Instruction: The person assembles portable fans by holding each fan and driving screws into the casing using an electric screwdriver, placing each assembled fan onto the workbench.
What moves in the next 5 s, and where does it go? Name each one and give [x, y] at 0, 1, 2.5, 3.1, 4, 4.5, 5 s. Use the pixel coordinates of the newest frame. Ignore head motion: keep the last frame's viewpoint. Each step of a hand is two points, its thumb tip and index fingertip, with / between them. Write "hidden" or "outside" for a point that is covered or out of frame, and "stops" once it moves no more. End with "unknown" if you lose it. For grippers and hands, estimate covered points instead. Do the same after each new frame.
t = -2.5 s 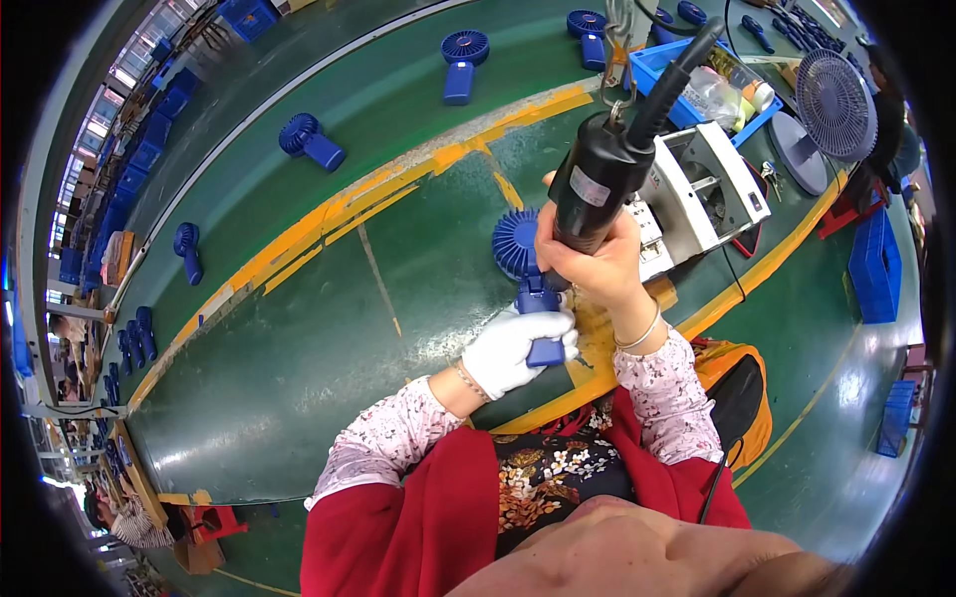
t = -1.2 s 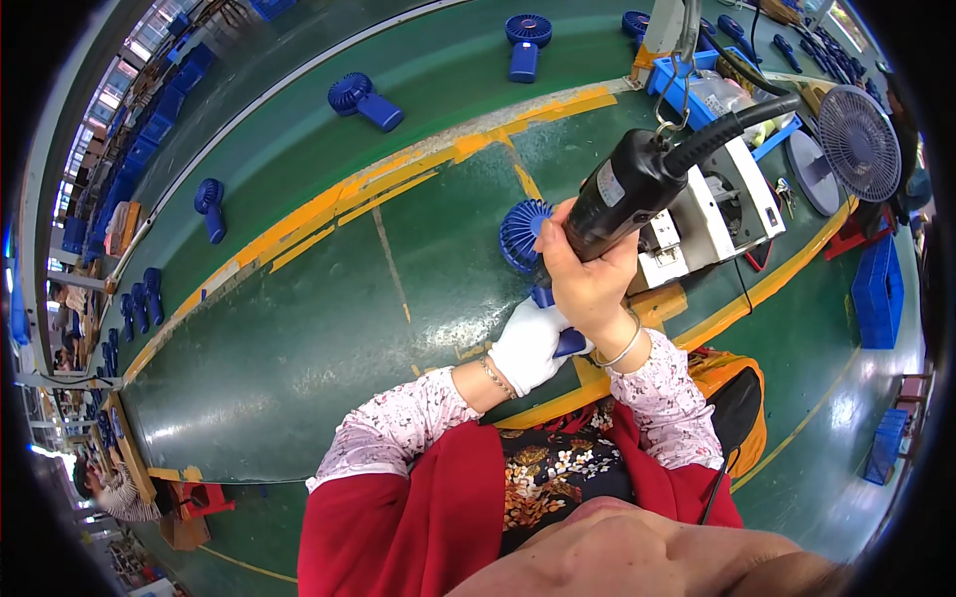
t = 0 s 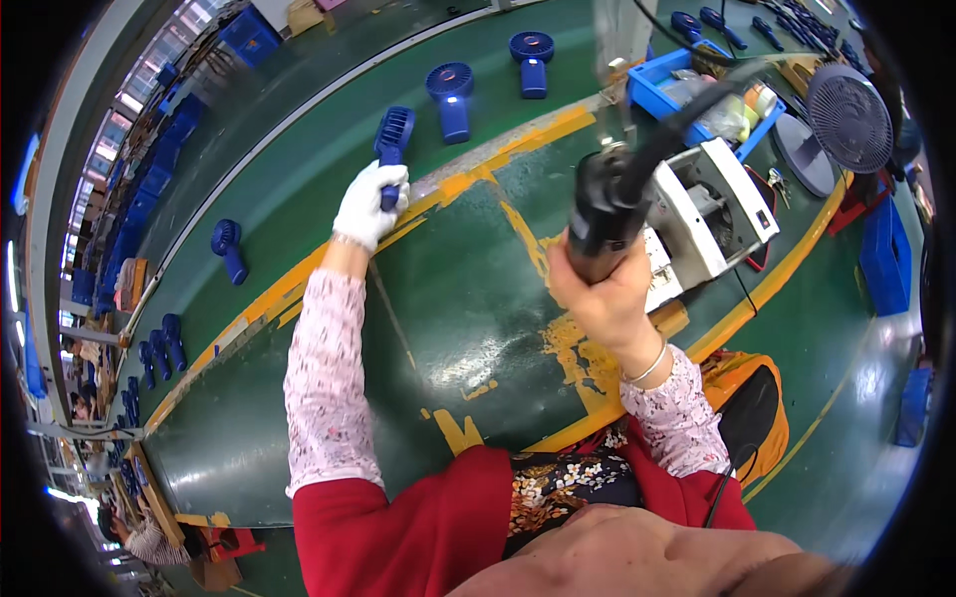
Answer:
black electric screwdriver: [605, 213] [614, 230] [630, 219] [632, 229] [671, 235] [623, 230] [610, 237]
blue handheld fan: [391, 152] [535, 313] [534, 321] [518, 328] [527, 324] [523, 316] [519, 325]
left hand: [397, 172]/[396, 164] [578, 348]/[581, 328] [577, 350]/[584, 330] [584, 349]/[588, 336] [584, 349]/[578, 322] [570, 333]/[573, 322] [570, 335]/[572, 318]
right hand: [548, 256]/[585, 203] [545, 261]/[579, 230] [553, 260]/[588, 215] [553, 268]/[588, 207] [577, 273]/[609, 193] [552, 272]/[583, 209] [543, 287]/[565, 219]

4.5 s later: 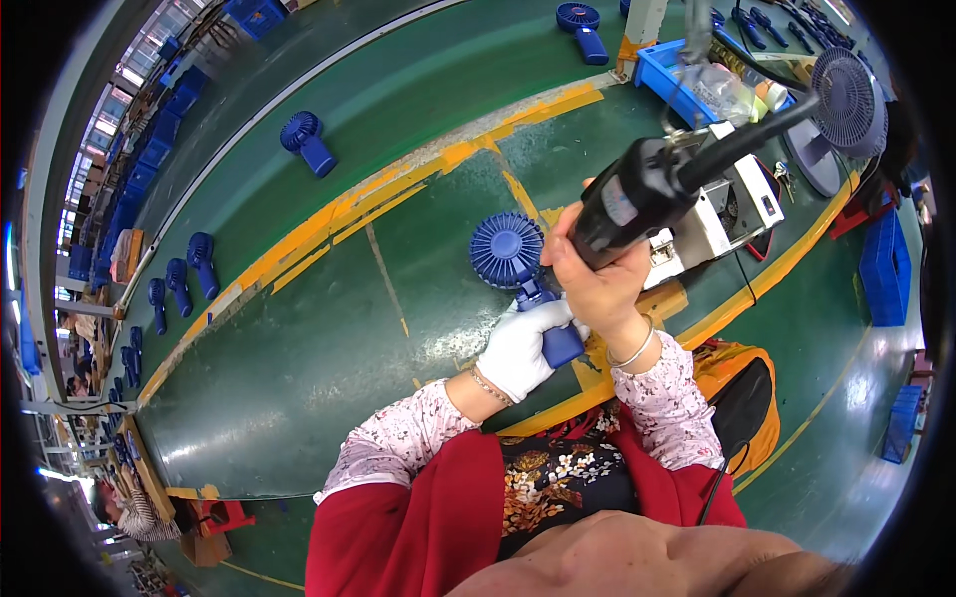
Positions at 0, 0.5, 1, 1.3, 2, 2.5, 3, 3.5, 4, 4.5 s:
black electric screwdriver: [627, 203] [614, 209] [610, 211] [707, 220] [599, 211] [599, 203] [683, 135] [654, 187] [602, 185] [692, 120]
blue handheld fan: [523, 281] [519, 290] [520, 290] [509, 270] [473, 44] stops
blue handheld fan: [306, 142] [306, 142] [306, 142] [306, 142] [306, 142] [410, 89] [537, 259] [536, 265] [541, 280] [524, 266]
left hand: [568, 307]/[571, 297] [568, 310]/[570, 293] [571, 304]/[570, 296] [516, 298]/[550, 265] [434, 105]/[419, 90] [401, 142]/[404, 125] [550, 311]/[556, 281] [573, 303]/[573, 291] [573, 318]/[570, 307] [503, 309]/[543, 287]
right hand: [553, 242]/[587, 179] [543, 257]/[568, 188] [540, 256]/[564, 214] [601, 238]/[644, 164] [539, 266]/[560, 212] [543, 251]/[564, 207] [614, 166]/[664, 138] [574, 216]/[615, 166] [545, 251]/[553, 176] [628, 151]/[672, 128]

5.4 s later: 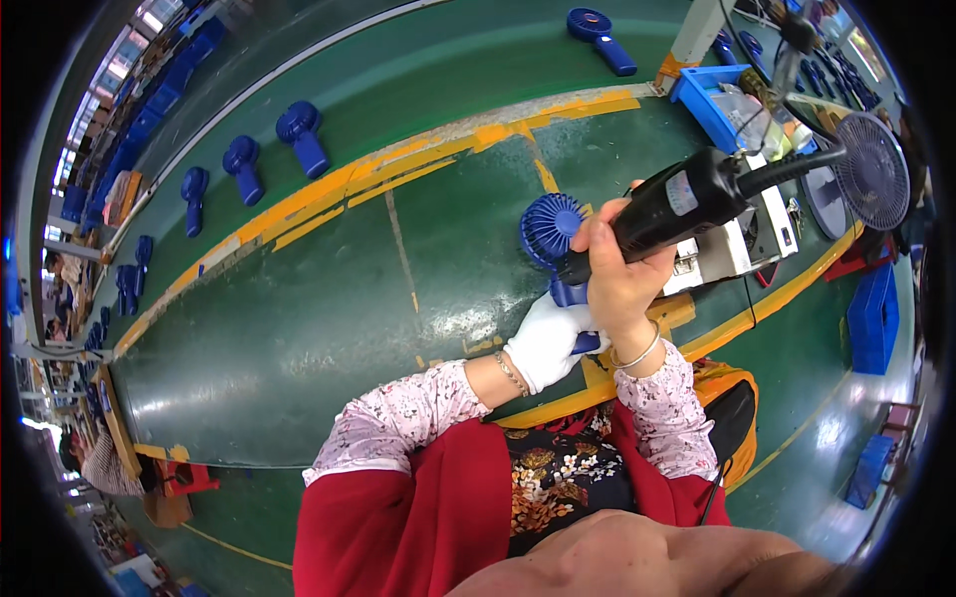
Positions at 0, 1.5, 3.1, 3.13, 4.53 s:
black electric screwdriver: [669, 209] [728, 152] [716, 201] [714, 202] [721, 174]
blue handheld fan: [562, 266] [635, 32] stops
blue handheld fan: [302, 136] [536, 201] [578, 253] stops
left hand: [599, 328]/[604, 305] [526, 249]/[536, 221] [590, 298]/[585, 283] stops
right hand: [592, 226]/[634, 180] [662, 170]/[711, 153] [636, 207]/[684, 175] [633, 209]/[681, 176] [647, 184]/[690, 167]

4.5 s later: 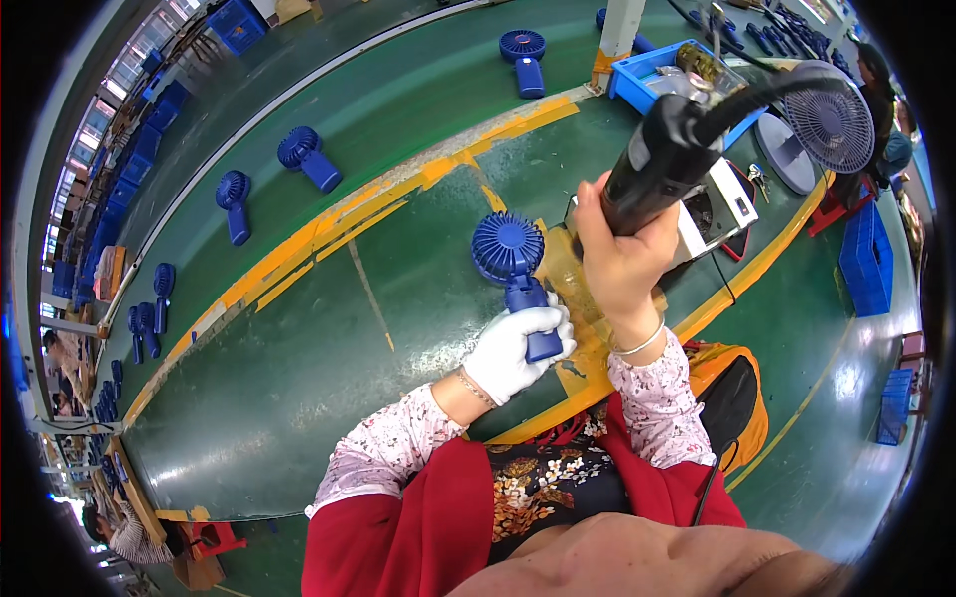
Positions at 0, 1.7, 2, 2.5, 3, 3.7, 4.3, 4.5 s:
black electric screwdriver: [654, 164] [575, 203] [686, 173] [665, 179] [613, 198] [641, 183] [621, 205] [586, 215]
blue handheld fan: [518, 279] [547, 63] stops
blue handheld fan: [308, 157] [351, 128] [395, 158] [512, 279] [527, 287] [531, 287] [526, 297] [526, 297]
left hand: [553, 316]/[554, 302] [383, 140]/[356, 127] [418, 158]/[436, 160] [546, 312]/[548, 291] [561, 324]/[559, 309] [546, 315]/[553, 302] [562, 323]/[563, 313] [563, 335]/[565, 315]
right hand: [581, 192]/[621, 164] [525, 251]/[541, 195] [610, 181]/[652, 159] [587, 199]/[619, 180] [548, 229]/[579, 194] [569, 210]/[617, 169] [541, 241]/[578, 192] [522, 250]/[545, 219]

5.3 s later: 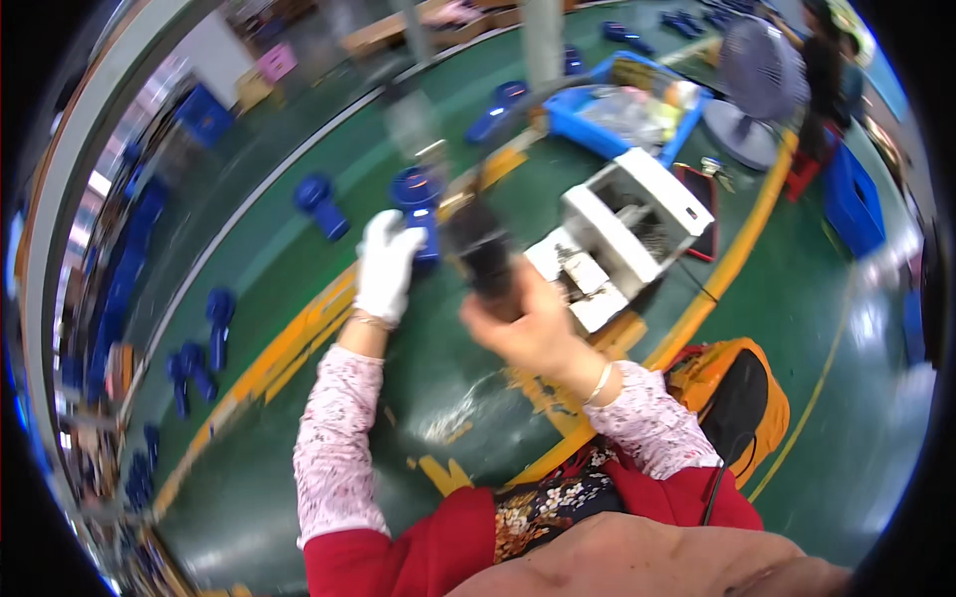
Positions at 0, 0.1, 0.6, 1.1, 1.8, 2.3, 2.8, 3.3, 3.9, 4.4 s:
black electric screwdriver: [484, 257] [461, 274] [465, 283] [517, 190] [554, 224] [568, 238] [494, 276] [506, 233] [544, 226] [561, 253]
blue handheld fan: [320, 204] [320, 204] [362, 208] [428, 299] [492, 339] [482, 343] [481, 351] [507, 345] [505, 347] [494, 351]
left hand: [422, 229]/[408, 216] [372, 210]/[355, 197] [343, 246]/[341, 221] [427, 365]/[443, 316] [521, 364]/[523, 352] [530, 365]/[528, 353] [526, 372]/[528, 358] [509, 364]/[520, 352] [529, 371]/[535, 363] [543, 370]/[547, 362]
right hand: [474, 310]/[493, 255] [458, 324]/[474, 255] [454, 331]/[464, 271] [512, 242]/[553, 179] [499, 282]/[527, 248] [501, 285]/[526, 254] [469, 321]/[488, 259] [505, 273]/[535, 206] [495, 280]/[525, 243] [497, 302]/[520, 248]

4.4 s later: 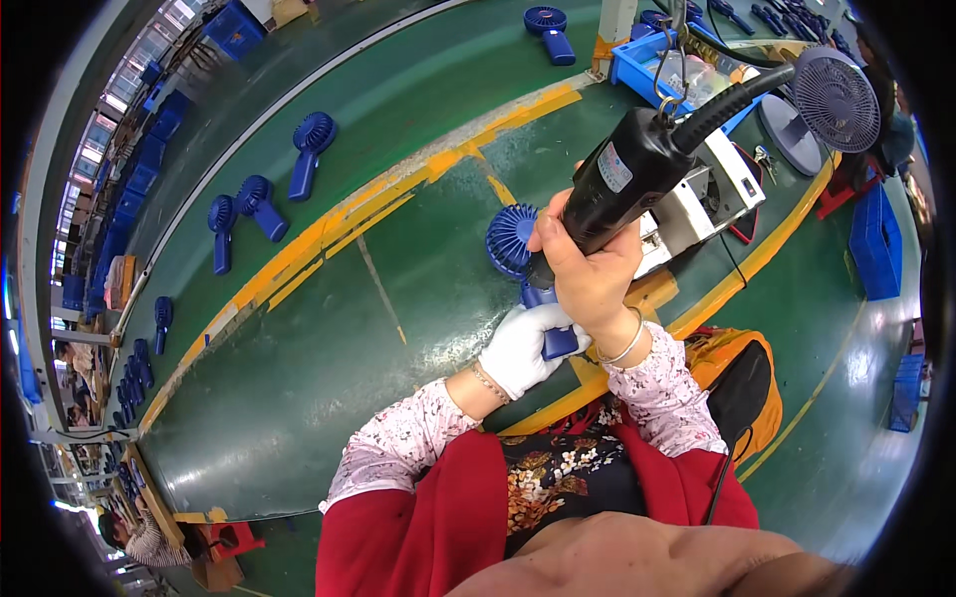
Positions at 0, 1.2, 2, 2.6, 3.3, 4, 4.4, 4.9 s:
black electric screwdriver: [620, 185] [611, 190] [519, 190] [644, 134] [562, 198] [620, 115] [635, 164] [575, 189]
blue handheld fan: [532, 276] [496, 233] [560, 46] stops
blue handheld fan: [309, 151] [309, 151] [385, 107] [550, 262] [536, 267] [578, 266] [547, 263] [534, 270]
left hand: [567, 309]/[572, 301] [528, 272]/[525, 258] [367, 157]/[376, 130] [550, 301]/[548, 286] [554, 303]/[554, 285] [547, 294]/[555, 284] [568, 300]/[572, 292] [569, 327]/[574, 303]
right hand: [542, 223]/[577, 171] [543, 235]/[567, 202] [502, 243]/[527, 181] [586, 167]/[625, 137] [512, 236]/[553, 185] [586, 159]/[646, 109] [564, 195]/[591, 171] [511, 234]/[542, 195]

